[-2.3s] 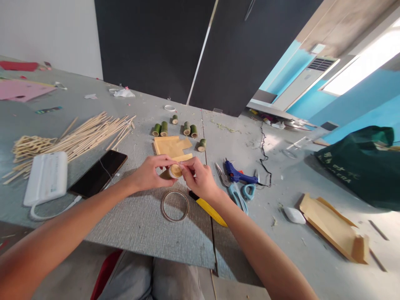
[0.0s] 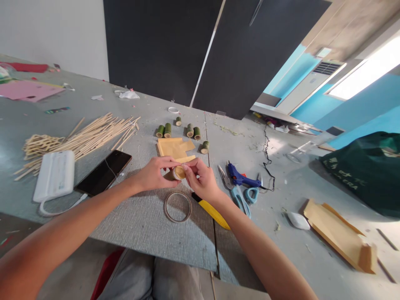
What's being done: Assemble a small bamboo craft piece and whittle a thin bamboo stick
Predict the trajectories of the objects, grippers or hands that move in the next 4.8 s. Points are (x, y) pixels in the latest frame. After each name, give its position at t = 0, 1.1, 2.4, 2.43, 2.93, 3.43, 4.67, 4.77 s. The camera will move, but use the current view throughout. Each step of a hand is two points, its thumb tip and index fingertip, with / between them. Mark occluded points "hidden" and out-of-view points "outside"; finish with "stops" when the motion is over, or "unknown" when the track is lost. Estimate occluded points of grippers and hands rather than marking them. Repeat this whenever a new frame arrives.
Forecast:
left hand: (179, 181)/(184, 171) (179, 177)/(183, 166) (179, 179)/(180, 166) (179, 179)/(180, 165) (177, 183)/(178, 164) (177, 170)/(180, 167) unknown
right hand: (184, 167)/(186, 170) (185, 163)/(187, 167) (180, 167)/(184, 172) (180, 167)/(184, 172) (179, 165)/(181, 169) (178, 166)/(182, 170) (177, 164)/(178, 168) (178, 164)/(179, 167)

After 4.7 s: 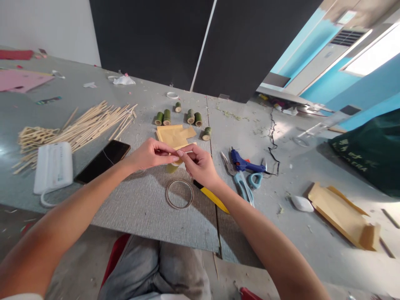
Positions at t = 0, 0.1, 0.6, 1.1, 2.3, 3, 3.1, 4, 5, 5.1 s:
right hand: (178, 151)/(179, 155) (178, 151)/(179, 154) (178, 151)/(180, 156) (181, 155)/(180, 152) (185, 155)/(187, 166) (186, 157)/(184, 165) stops

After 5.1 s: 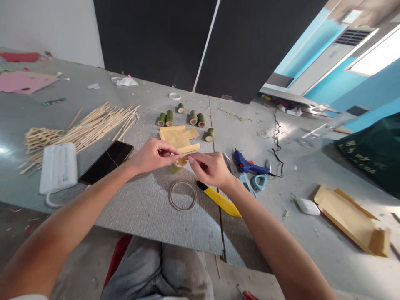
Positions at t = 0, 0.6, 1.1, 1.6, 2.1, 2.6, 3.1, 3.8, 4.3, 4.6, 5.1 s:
left hand: (180, 158)/(179, 159) (179, 158)/(179, 159) (178, 158)/(179, 158) (177, 158)/(181, 159) (176, 156)/(179, 157) (180, 165)/(180, 154) (182, 168)/(180, 156) (181, 166)/(182, 155) (181, 165)/(183, 159) (180, 165)/(182, 157) (182, 159)/(184, 157)
right hand: (190, 159)/(187, 164) (190, 159)/(187, 163) (190, 158)/(187, 162) (182, 152)/(179, 156) (180, 153)/(179, 154) (183, 155)/(182, 156) (183, 157)/(182, 157) (181, 154)/(180, 158) (180, 155)/(181, 159) (181, 154)/(181, 158) (181, 155)/(178, 155)

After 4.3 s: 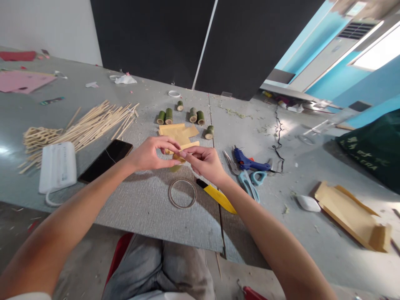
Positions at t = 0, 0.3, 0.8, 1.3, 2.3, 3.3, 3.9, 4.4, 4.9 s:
left hand: (180, 163)/(183, 156) (179, 163)/(181, 155) (182, 156)/(183, 155) (182, 154)/(184, 154) stops
right hand: (179, 153)/(180, 157) (180, 152)/(180, 156) (180, 153)/(178, 153) (180, 151)/(178, 152) (181, 152)/(178, 153) (180, 151)/(178, 153) (180, 154)/(181, 149) stops

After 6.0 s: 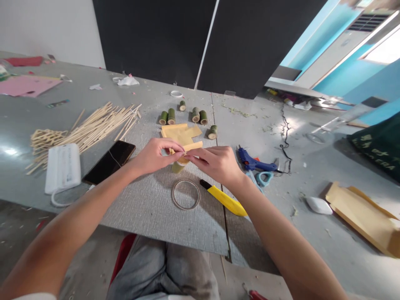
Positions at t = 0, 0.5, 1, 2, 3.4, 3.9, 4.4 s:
short pale bamboo tube: (180, 164) (180, 164) (180, 164) (180, 164) (165, 126) (159, 127) (160, 127)
left hand: (184, 153)/(186, 156) (184, 153)/(186, 156) (183, 155)/(185, 156) (179, 156)/(186, 152) (157, 114)/(164, 113) (158, 116)/(166, 112) (158, 117)/(164, 110)
right hand: (188, 156)/(188, 155) (188, 156)/(188, 154) (190, 153)/(188, 150) (192, 152)/(186, 151) (204, 144)/(195, 140) (200, 148)/(191, 144) (197, 149)/(188, 145)

